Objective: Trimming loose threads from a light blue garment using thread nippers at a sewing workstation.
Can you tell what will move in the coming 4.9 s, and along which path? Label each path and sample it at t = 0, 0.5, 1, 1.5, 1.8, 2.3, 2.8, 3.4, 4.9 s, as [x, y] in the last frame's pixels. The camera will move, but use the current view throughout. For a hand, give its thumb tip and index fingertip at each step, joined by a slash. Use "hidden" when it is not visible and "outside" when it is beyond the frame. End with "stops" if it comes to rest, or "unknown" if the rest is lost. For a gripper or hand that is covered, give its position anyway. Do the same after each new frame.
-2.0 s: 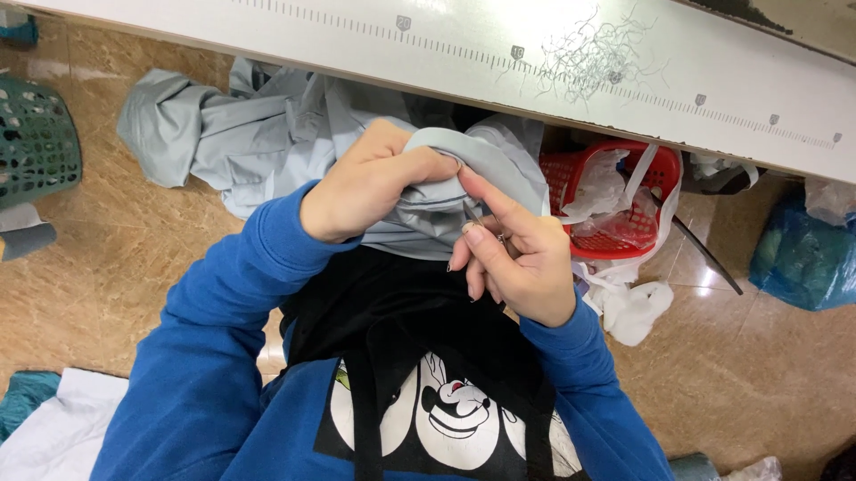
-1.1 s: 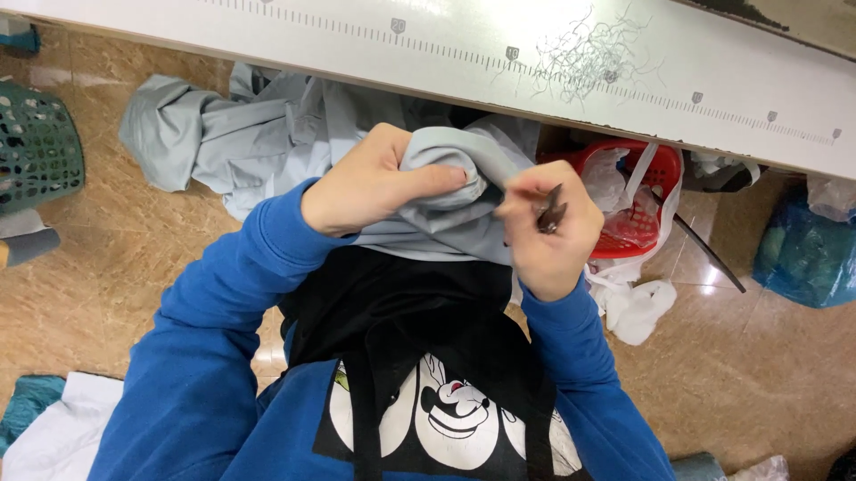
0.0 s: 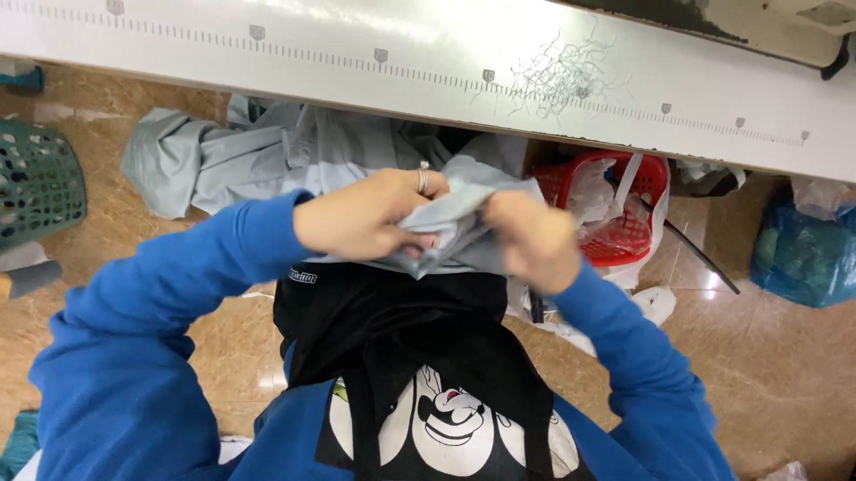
light blue garment: [455, 207] [467, 177] [457, 193] [446, 195] [455, 193] [460, 181] [468, 179] [466, 205] [434, 216]
metal thread nippers: [584, 162] [645, 108] [502, 249] [496, 242] [527, 234] [513, 234] [527, 228] [680, 172] [485, 219]
left hand: [448, 241]/[433, 245] [445, 198]/[442, 226] [459, 213]/[460, 234] [448, 224]/[444, 241] [448, 226]/[445, 240] [443, 207]/[451, 223] [458, 195]/[448, 205] [421, 166]/[433, 180] [439, 173]/[453, 177]
right hand: [505, 221]/[483, 210] [620, 94]/[619, 74] [491, 253]/[470, 198] [485, 245]/[460, 200] [481, 236]/[476, 197] [487, 206]/[481, 214] [493, 231]/[492, 235] [640, 140]/[634, 153] [475, 225]/[462, 180]

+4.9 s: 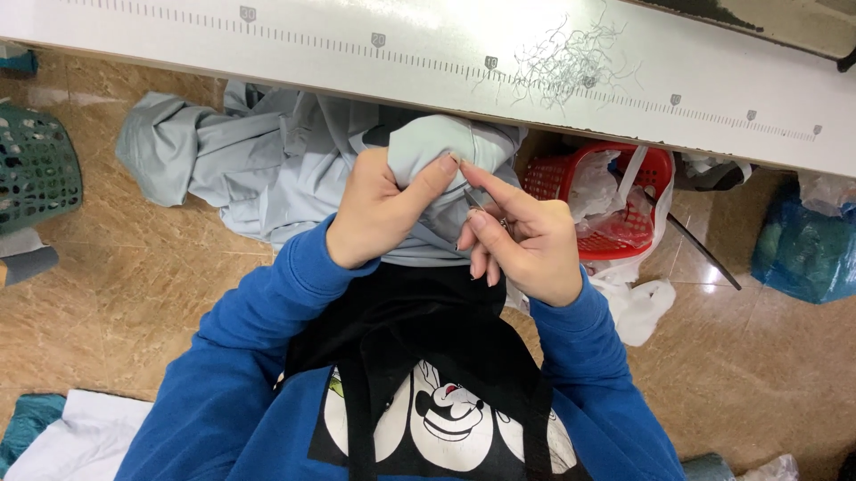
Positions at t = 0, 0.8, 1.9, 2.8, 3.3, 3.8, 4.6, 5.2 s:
light blue garment: [435, 207] [449, 170] [455, 181] [438, 192] [449, 179] [462, 171] [444, 219] [457, 196]
metal thread nippers: [487, 211] [526, 213] [549, 203] [492, 224] [515, 240] [541, 227] [529, 213] [599, 161]
left hand: [440, 162]/[454, 166] [462, 199]/[456, 205] [456, 249]/[438, 242] [428, 240]/[421, 245] [434, 217]/[432, 218] [440, 198]/[442, 199] [459, 185]/[458, 180] [410, 179]/[411, 192]
right hand: [476, 216]/[464, 170] [500, 180]/[499, 202] [505, 186]/[490, 170] [479, 226]/[454, 179] [480, 208]/[479, 214] [483, 208]/[503, 177] [486, 216]/[482, 216] [630, 93]/[619, 88]

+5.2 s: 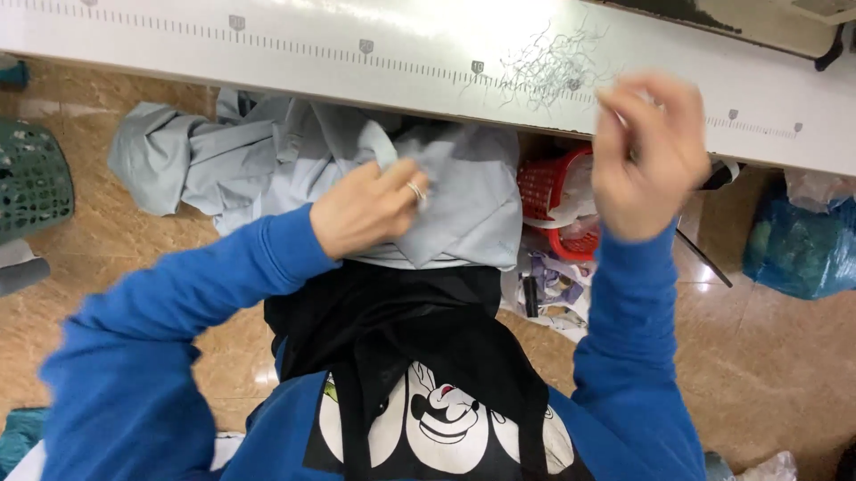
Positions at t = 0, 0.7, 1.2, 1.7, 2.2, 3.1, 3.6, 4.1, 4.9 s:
light blue garment: [448, 200] [438, 217] [446, 220] [446, 224] [444, 225] [446, 215] [448, 225] [449, 228] [452, 177]
metal thread nippers: [584, 164] [653, 111] [505, 236] [492, 243] [486, 239] [469, 261] [514, 228] [556, 219] [623, 103]
left hand: [401, 185]/[403, 197] [458, 181]/[427, 217] [456, 178]/[456, 207] [459, 172]/[435, 223] [460, 172]/[428, 224] [460, 167]/[444, 222] [459, 169]/[439, 216] [464, 194]/[413, 217] [447, 191]/[449, 211]
right hand: [611, 98]/[601, 94] [602, 97]/[619, 85] [495, 239]/[475, 194] [481, 245]/[469, 188] [476, 245]/[467, 184] [478, 230]/[463, 204] [491, 217]/[501, 206] [516, 213]/[516, 216] [606, 95]/[591, 89]

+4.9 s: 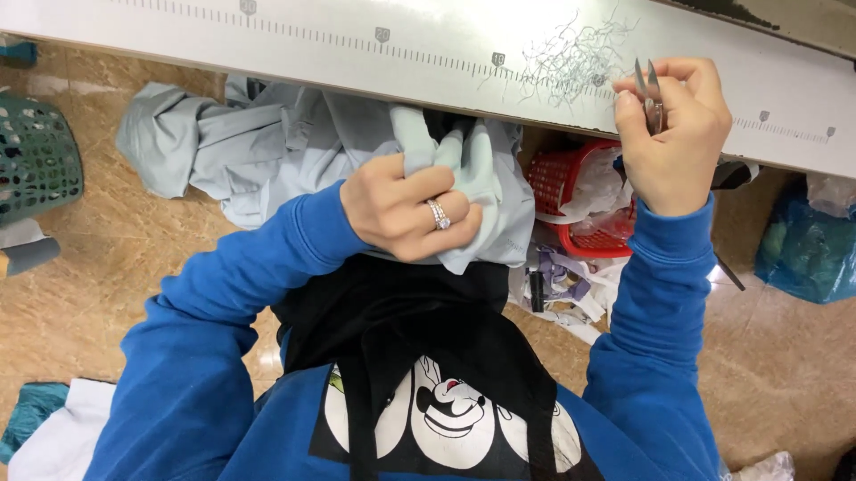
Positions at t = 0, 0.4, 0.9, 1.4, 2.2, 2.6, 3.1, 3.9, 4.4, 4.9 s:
light blue garment: [468, 174] [467, 179] [462, 179] [451, 177] [453, 182] [453, 180] [431, 220] [451, 217] stops
metal thread nippers: [650, 99] [638, 93] [682, 107] [499, 239] [531, 239] [525, 235] [499, 236] [626, 158] [501, 247] [499, 242]
left hand: [462, 188]/[463, 210] [457, 199]/[453, 226] [445, 198]/[446, 224] [446, 210]/[445, 231] [455, 220]/[448, 234] [450, 208]/[447, 217] [434, 187]/[449, 174] [455, 191]/[417, 203] [458, 191]/[470, 199] [462, 190]/[469, 196]
right hand: [633, 90]/[617, 83] [607, 83]/[620, 95] [679, 100]/[666, 78] [491, 241]/[476, 195] [477, 230]/[483, 199] [490, 206]/[493, 213] [465, 215]/[465, 222] [602, 154]/[583, 137] [493, 250]/[478, 202] [487, 245]/[477, 193]

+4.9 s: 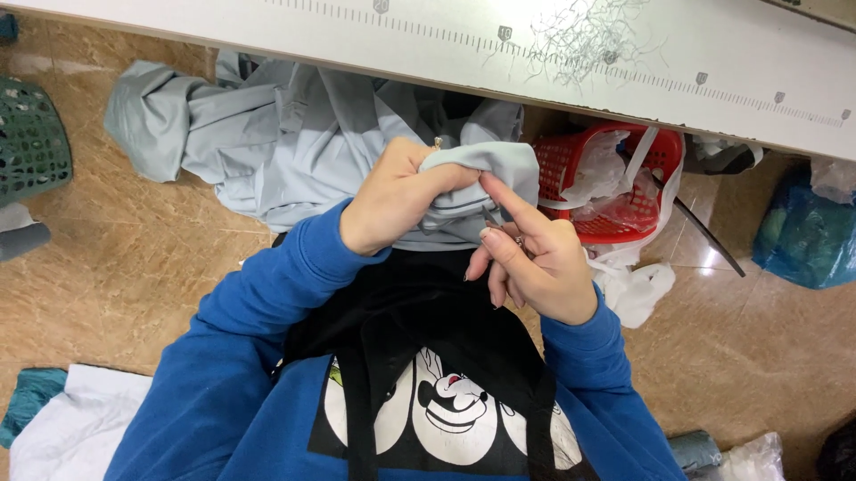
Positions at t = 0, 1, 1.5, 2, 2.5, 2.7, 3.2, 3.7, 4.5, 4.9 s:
light blue garment: [452, 207] [453, 212] [454, 211] [483, 185] [486, 159] [483, 159] [463, 159] [459, 158] [467, 170] [458, 204]
metal thread nippers: [503, 231] [534, 225] [512, 239] [550, 181] [684, 79] [617, 155] [507, 217] [503, 213] [533, 226] [524, 194]
left hand: [464, 176]/[472, 182] [465, 181]/[465, 200] [474, 184]/[481, 194] [462, 193]/[461, 208] [467, 178]/[481, 184] [459, 179]/[472, 195] [458, 196]/[456, 213] [457, 192]/[448, 214] [458, 215]/[442, 219] [464, 159]/[462, 160]
right hand: [491, 234]/[481, 179] [485, 210]/[495, 190] [494, 204]/[494, 220] [545, 147]/[535, 162] [650, 63]/[653, 42] [621, 135]/[613, 86] [500, 217]/[473, 177] [489, 231]/[467, 170] [484, 201]/[484, 201] [493, 180]/[484, 189]

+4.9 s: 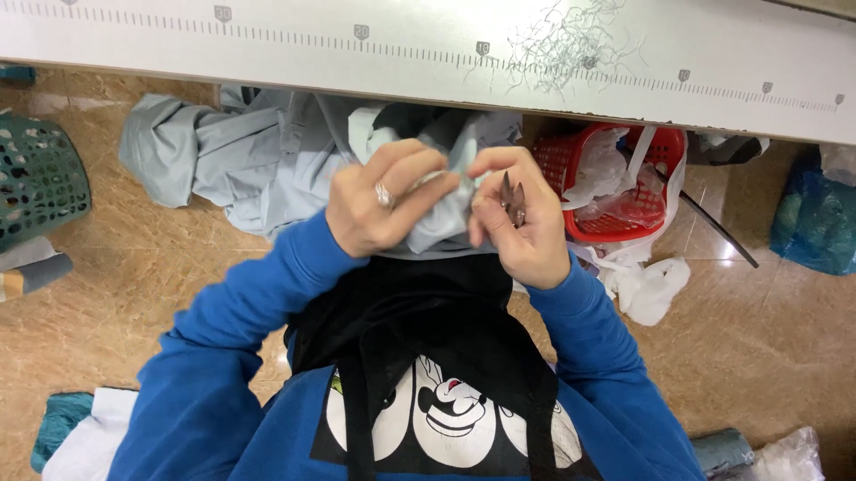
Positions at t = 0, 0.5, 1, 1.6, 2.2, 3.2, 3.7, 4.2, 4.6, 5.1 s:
light blue garment: [448, 216] [469, 203] [455, 206] [446, 221] [444, 226] [447, 221] [447, 218] [446, 213] [467, 196] [459, 175]
metal thread nippers: [512, 203] [652, 190] [688, 88] [498, 240] [489, 240] [525, 237] [501, 254] [485, 281] [607, 243] [694, 91]
left hand: [450, 174]/[448, 175] [453, 184]/[455, 182] [442, 217]/[401, 230] [472, 182]/[462, 211] [458, 190]/[459, 203] [454, 187]/[448, 217] [455, 176]/[437, 219] [476, 182]/[460, 211] [472, 265]/[461, 232] [457, 189]/[473, 191]
right hand: [481, 191]/[473, 200] [590, 167]/[582, 201] [660, 76]/[652, 60] [486, 239]/[475, 195] [482, 242]/[471, 200] [502, 235]/[504, 192] [478, 202]/[470, 203] [455, 252]/[463, 262] [575, 218]/[565, 239] [667, 80]/[667, 57]

